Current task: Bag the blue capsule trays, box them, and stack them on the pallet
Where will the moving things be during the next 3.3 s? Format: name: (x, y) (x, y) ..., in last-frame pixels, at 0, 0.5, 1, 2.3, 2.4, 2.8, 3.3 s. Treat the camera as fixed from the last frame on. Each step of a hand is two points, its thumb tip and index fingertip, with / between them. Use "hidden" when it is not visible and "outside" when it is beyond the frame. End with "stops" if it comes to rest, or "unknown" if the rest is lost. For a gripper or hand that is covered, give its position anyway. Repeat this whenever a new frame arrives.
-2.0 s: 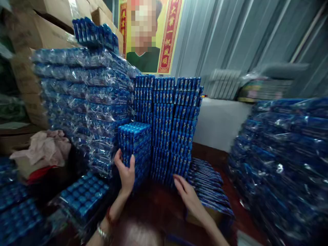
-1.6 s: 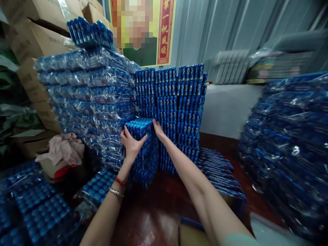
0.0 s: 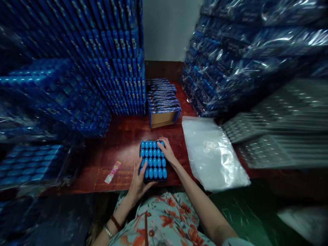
block of blue capsule tubes: (153, 160) (156, 161) (158, 160) (153, 176) stops
clear plastic bag: (213, 153) (213, 153) (213, 152) (172, 139) (170, 136) (160, 126) (151, 115)
left hand: (154, 178)/(146, 162) (149, 166)/(148, 148) (165, 156)/(160, 141) (167, 131)/(165, 130) (159, 126)/(160, 126) (142, 119)/(144, 122) (132, 127)/(131, 129)
right hand: (158, 142)/(157, 141) (200, 161)/(201, 154) (209, 155)/(209, 159) (177, 133)/(179, 131) (176, 129)/(179, 129) (174, 122)/(174, 125) (172, 129)/(173, 126)

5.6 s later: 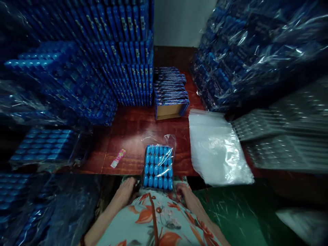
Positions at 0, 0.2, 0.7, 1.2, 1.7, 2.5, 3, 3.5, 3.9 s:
block of blue capsule tubes: (158, 167) (158, 167) (156, 133) (153, 127) (146, 123) (149, 119) (153, 123) stops
blue cardboard display tray: hidden hidden (158, 136) (157, 133) (154, 132) (154, 130) (157, 132) (158, 131) (157, 129)
clear plastic bag: (159, 161) (159, 159) (163, 125) (161, 117) (155, 118) (158, 112) (156, 122) stops
left hand: (136, 191)/(137, 186) (138, 182)/(141, 179) (141, 117)/(138, 124) (139, 98)/(142, 98) (141, 94)/(145, 94) (125, 91)/(131, 95) (147, 127)/(153, 130) (147, 136)/(155, 138) (141, 136)/(147, 139)
right hand: (177, 195)/(173, 189) (176, 188)/(169, 182) (189, 119)/(182, 120) (188, 93)/(188, 97) (146, 98)/(141, 93) (165, 125)/(157, 116) (165, 124)/(159, 117) (172, 105)/(176, 113) (173, 113)/(171, 117)

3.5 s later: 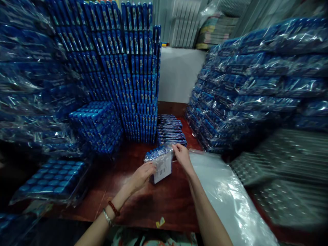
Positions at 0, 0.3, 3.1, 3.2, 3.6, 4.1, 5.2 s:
block of blue capsule tubes: (159, 160) (157, 160) (45, 168) stops
clear plastic bag: (160, 160) (158, 161) (46, 174) stops
blue cardboard display tray: hidden hidden (168, 152) (168, 152) (168, 152) (168, 152) (170, 160)
left hand: (151, 173)/(158, 176) (145, 172)/(150, 176) (75, 168)/(76, 152) (77, 168)/(76, 153) unknown
right hand: (173, 145)/(176, 152) (174, 152)/(172, 155) unknown

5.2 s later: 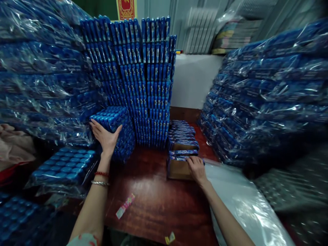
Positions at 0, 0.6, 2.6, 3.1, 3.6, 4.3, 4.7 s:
block of blue capsule tubes: (110, 119) (111, 118) (165, 199) (167, 203) (166, 219) (173, 217) (173, 214)
blue cardboard display tray: (182, 169) (162, 200) (166, 219) (158, 223) outside hidden hidden
blue cardboard display tray: hidden (182, 173) (182, 173) (182, 173) (182, 173) (181, 172) (162, 166)
right hand: (190, 161)/(186, 158) (166, 180)/(159, 181) (182, 199)/(183, 193) (185, 197)/(186, 190) (170, 185)/(169, 187) (194, 187)/(188, 183) (176, 176)/(173, 177)

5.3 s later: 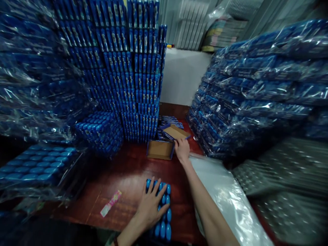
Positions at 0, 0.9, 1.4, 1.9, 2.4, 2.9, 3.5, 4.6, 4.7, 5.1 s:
block of blue capsule tubes: (159, 208) (175, 203) (159, 218) stops
clear plastic bag: (225, 202) (228, 205) (232, 207) (201, 192) (184, 160) (161, 165) (158, 177) (157, 174) (157, 174) (159, 174)
left hand: (168, 204)/(168, 184) (155, 193)/(153, 177) (195, 208)/(197, 180) unknown
right hand: (177, 140)/(176, 140) (216, 202)/(218, 203) (216, 184)/(216, 190) (199, 182)/(198, 178) (184, 157)/(185, 159) (178, 174)/(177, 178) (172, 191)/(170, 195) stops

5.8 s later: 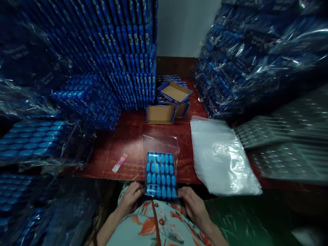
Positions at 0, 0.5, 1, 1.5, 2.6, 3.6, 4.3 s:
block of blue capsule tubes: (161, 176) (161, 176) (151, 138) (144, 133) (136, 133) (152, 126) (158, 129)
blue cardboard display tray: hidden hidden (156, 144) (152, 140) (149, 141) (157, 136) (158, 138)
clear plastic bag: (161, 164) (161, 165) (159, 132) (156, 123) (155, 124) (156, 128) (159, 132)
left hand: (139, 193)/(145, 195) (143, 188)/(144, 186) (136, 121)/(141, 119) (135, 101)/(141, 102) (126, 105)/(133, 109) (146, 140)/(153, 141) (145, 138)/(147, 142)
right hand: (183, 198)/(175, 194) (174, 191)/(172, 191) (185, 123)/(180, 124) (177, 98)/(180, 89) unknown

